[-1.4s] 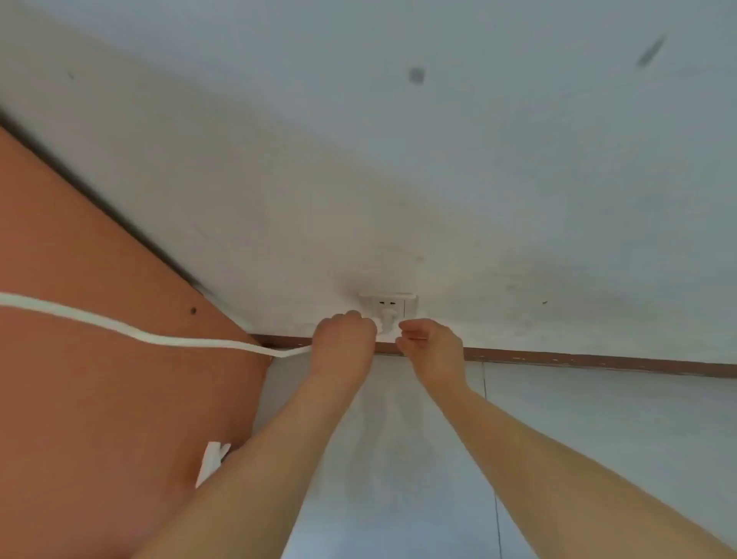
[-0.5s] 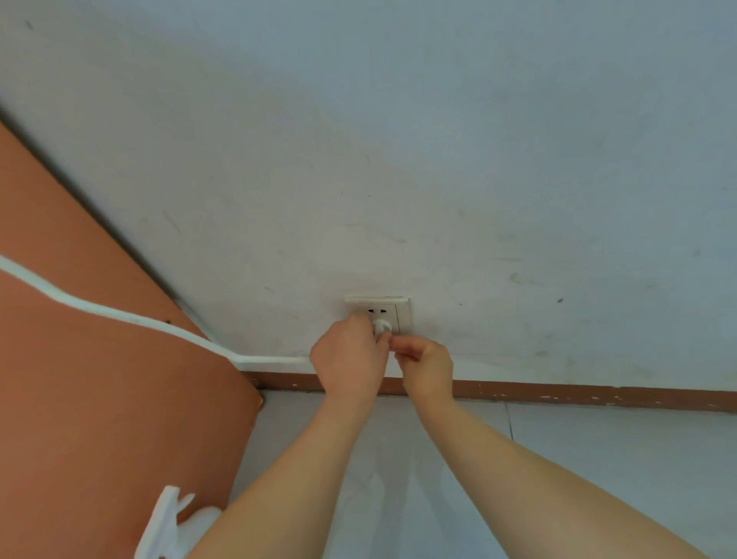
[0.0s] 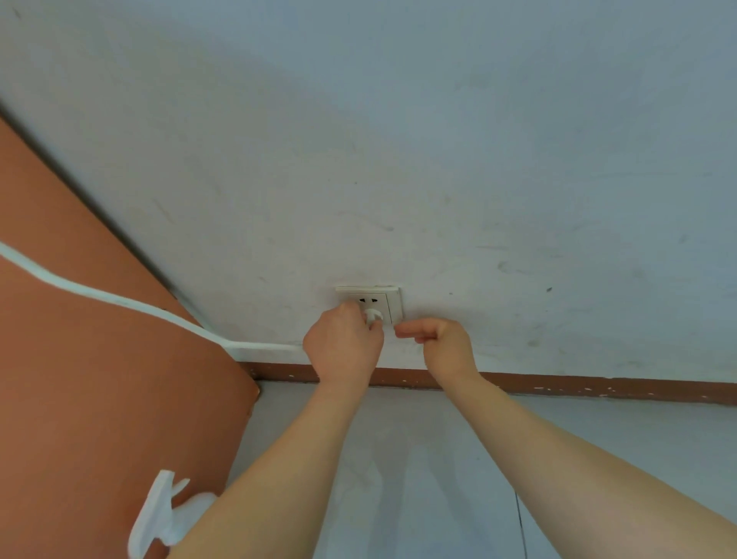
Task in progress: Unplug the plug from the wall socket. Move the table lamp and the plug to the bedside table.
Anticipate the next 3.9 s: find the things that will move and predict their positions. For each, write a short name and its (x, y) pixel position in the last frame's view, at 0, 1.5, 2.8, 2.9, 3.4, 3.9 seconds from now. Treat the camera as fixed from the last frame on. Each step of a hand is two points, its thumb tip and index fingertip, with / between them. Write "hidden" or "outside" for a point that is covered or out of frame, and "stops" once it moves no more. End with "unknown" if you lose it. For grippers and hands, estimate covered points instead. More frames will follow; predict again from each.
white plug with cord: (372, 316) (359, 356) (282, 318) (272, 315) (145, 139) hidden
left hand: (369, 313)/(359, 329) (361, 350)/(347, 358) (293, 329)/(273, 325) (285, 331)/(263, 324) (201, 223)/(159, 200) unknown
right hand: (437, 351)/(397, 328) (434, 323)/(411, 309) (310, 337)/(297, 318) (309, 337)/(291, 318) (211, 191)/(214, 179) unknown

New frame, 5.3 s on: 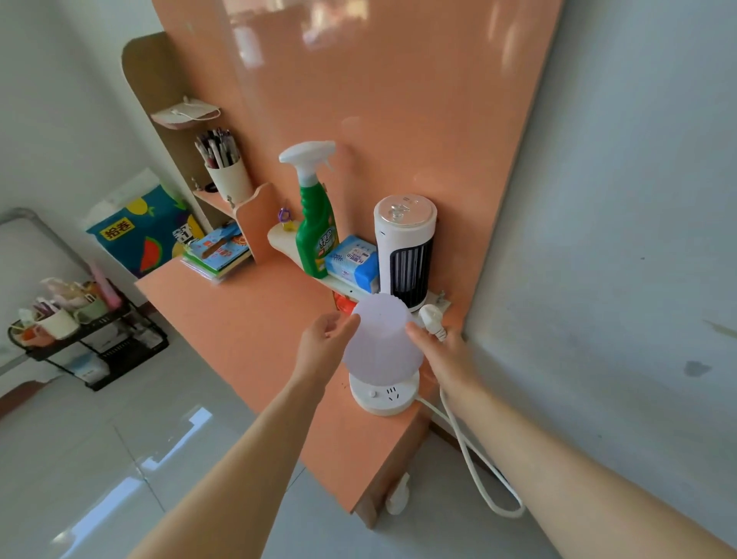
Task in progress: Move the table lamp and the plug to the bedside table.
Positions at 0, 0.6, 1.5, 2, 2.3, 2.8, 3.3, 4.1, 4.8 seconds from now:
white plug with cord: (432, 317) (476, 331) outside hidden hidden hidden hidden hidden hidden
white table lamp with pleated shade: (383, 352) (409, 356) outside outside outside hidden hidden hidden hidden
left hand: (355, 313)/(343, 311) (413, 319)/(413, 306) outside unknown
right hand: (408, 324)/(420, 330) (448, 336)/(458, 346) outside unknown

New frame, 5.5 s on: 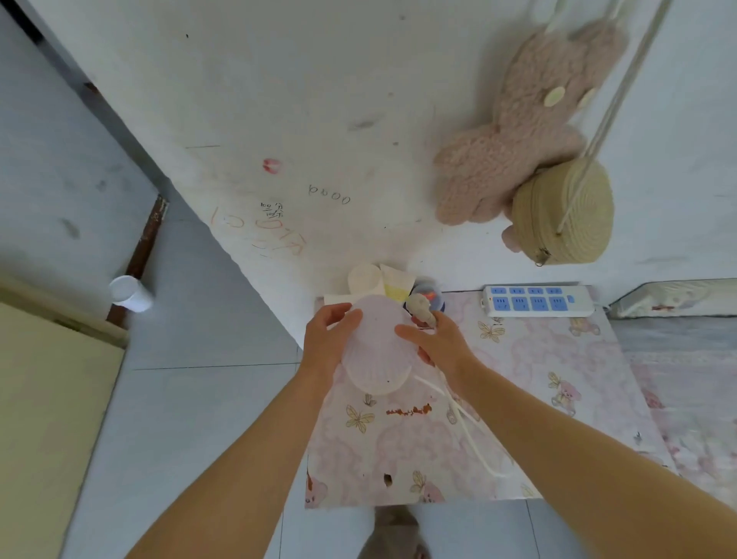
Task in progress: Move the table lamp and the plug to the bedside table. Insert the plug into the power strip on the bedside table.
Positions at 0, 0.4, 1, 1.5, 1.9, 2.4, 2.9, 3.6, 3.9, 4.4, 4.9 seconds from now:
white plug with cord: (418, 307) (405, 296) (424, 301) (465, 319) (526, 333) (577, 333) (577, 309) (561, 300) stops
white table lamp with pleated shade: (379, 343) (370, 334) stops
left hand: (357, 310)/(354, 304) (351, 306)/(347, 300) (345, 299)/(337, 287) (430, 324)/(435, 323) (505, 337)/(505, 336) (582, 329)/(577, 336) (583, 304)/(577, 314) (564, 294)/(561, 301) (565, 293)/(569, 299) stops
right hand: (396, 325)/(406, 320) (383, 316)/(395, 306) (422, 304)/(415, 320) (473, 326)/(465, 335) (539, 350)/(528, 344) (597, 354)/(589, 346) (621, 326)/(610, 307) (602, 314)/(587, 290) (608, 317)/(583, 300) stops

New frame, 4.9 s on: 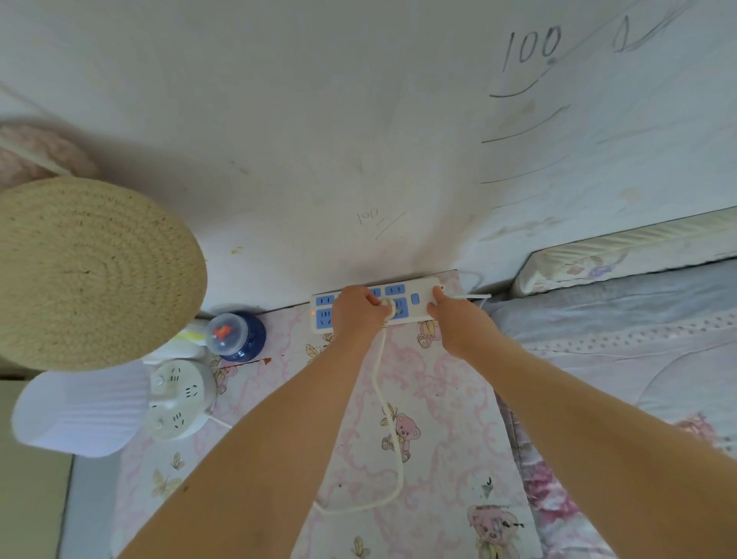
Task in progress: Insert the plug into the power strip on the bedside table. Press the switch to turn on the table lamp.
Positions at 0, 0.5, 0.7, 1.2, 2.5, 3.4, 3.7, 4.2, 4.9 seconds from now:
left hand: (389, 302)/(381, 310) (394, 301)/(383, 302) (397, 305)/(387, 303) (402, 308)/(389, 310) (373, 332)/(378, 326) (190, 481)/(200, 460) (174, 493)/(164, 461) (173, 474)/(145, 437) (173, 478)/(148, 434)
right hand: (451, 324)/(432, 299) (452, 323)/(432, 303) (454, 324)/(431, 302) (455, 326)/(430, 298) (438, 339)/(420, 308) (255, 487)/(243, 466) (229, 491)/(218, 459) (228, 475)/(218, 433) (224, 482)/(217, 441)

